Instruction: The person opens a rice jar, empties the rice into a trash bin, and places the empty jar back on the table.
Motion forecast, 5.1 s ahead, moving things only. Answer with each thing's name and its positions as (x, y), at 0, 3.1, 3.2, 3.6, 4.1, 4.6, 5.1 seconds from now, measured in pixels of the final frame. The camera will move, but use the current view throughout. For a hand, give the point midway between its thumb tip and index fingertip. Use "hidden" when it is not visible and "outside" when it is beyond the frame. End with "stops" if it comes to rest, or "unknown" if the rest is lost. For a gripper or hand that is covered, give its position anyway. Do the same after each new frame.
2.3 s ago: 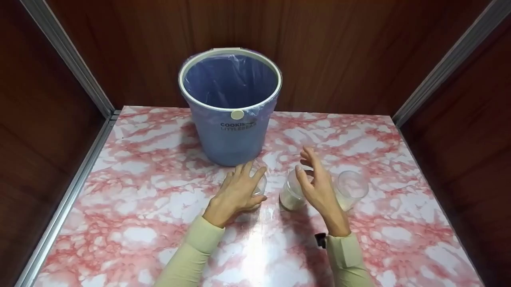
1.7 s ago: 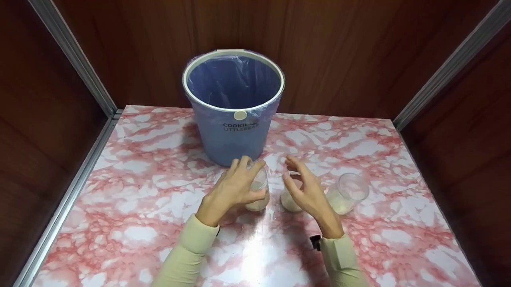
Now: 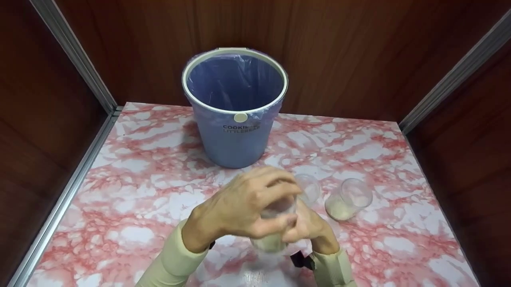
clear plastic rice jar: (273, 226) (288, 260) (285, 250) (281, 224) (281, 210) (306, 194) (314, 162)
clear round jar lid: (276, 207) (289, 244) (283, 232) (274, 213) (253, 190) (230, 185) (219, 202)
left hand: (301, 201) (311, 245) (307, 231) (299, 215) (278, 185) (251, 176) (238, 196)

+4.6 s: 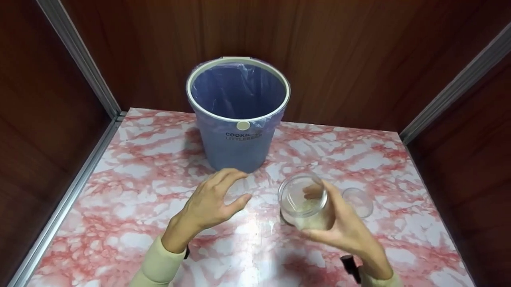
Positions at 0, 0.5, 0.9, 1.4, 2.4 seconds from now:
clear plastic rice jar: (307, 203) (315, 171) (318, 137) (306, 100) hidden
clear round jar lid: (232, 192) (220, 209) (216, 212) hidden hidden
left hand: (253, 184) (239, 203) (233, 209) (227, 212) unknown
right hand: (311, 203) (320, 172) (322, 138) (308, 101) unknown

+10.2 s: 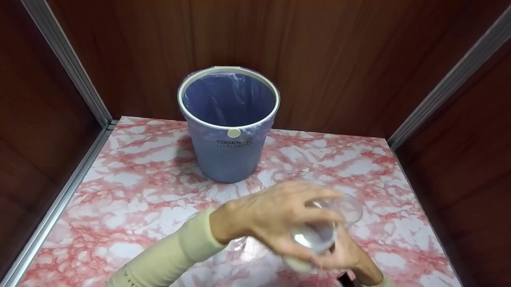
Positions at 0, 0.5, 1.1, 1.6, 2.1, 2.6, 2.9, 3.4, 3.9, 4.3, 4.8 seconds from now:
clear plastic rice jar: (307, 242) (292, 251) (285, 212) (293, 256) (283, 255) (281, 221) (291, 201) (307, 138) (300, 113) (287, 103) (276, 98)
clear round jar lid: (314, 230) (296, 235) (284, 200) (296, 245) (284, 243) (269, 211) (236, 192) (191, 194) (175, 210) (165, 218) hidden
left hand: (336, 242) (324, 246) (310, 203) (312, 260) (310, 252) (291, 199) (262, 185) (213, 185) (192, 200) (185, 208) (185, 213)

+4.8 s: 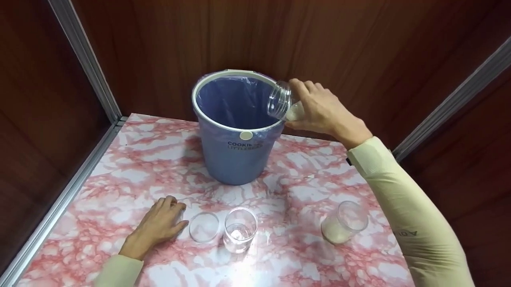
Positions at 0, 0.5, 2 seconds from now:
clear plastic rice jar: (291, 104) (288, 102) (278, 103)
right hand: (291, 103) (288, 101) (280, 101)

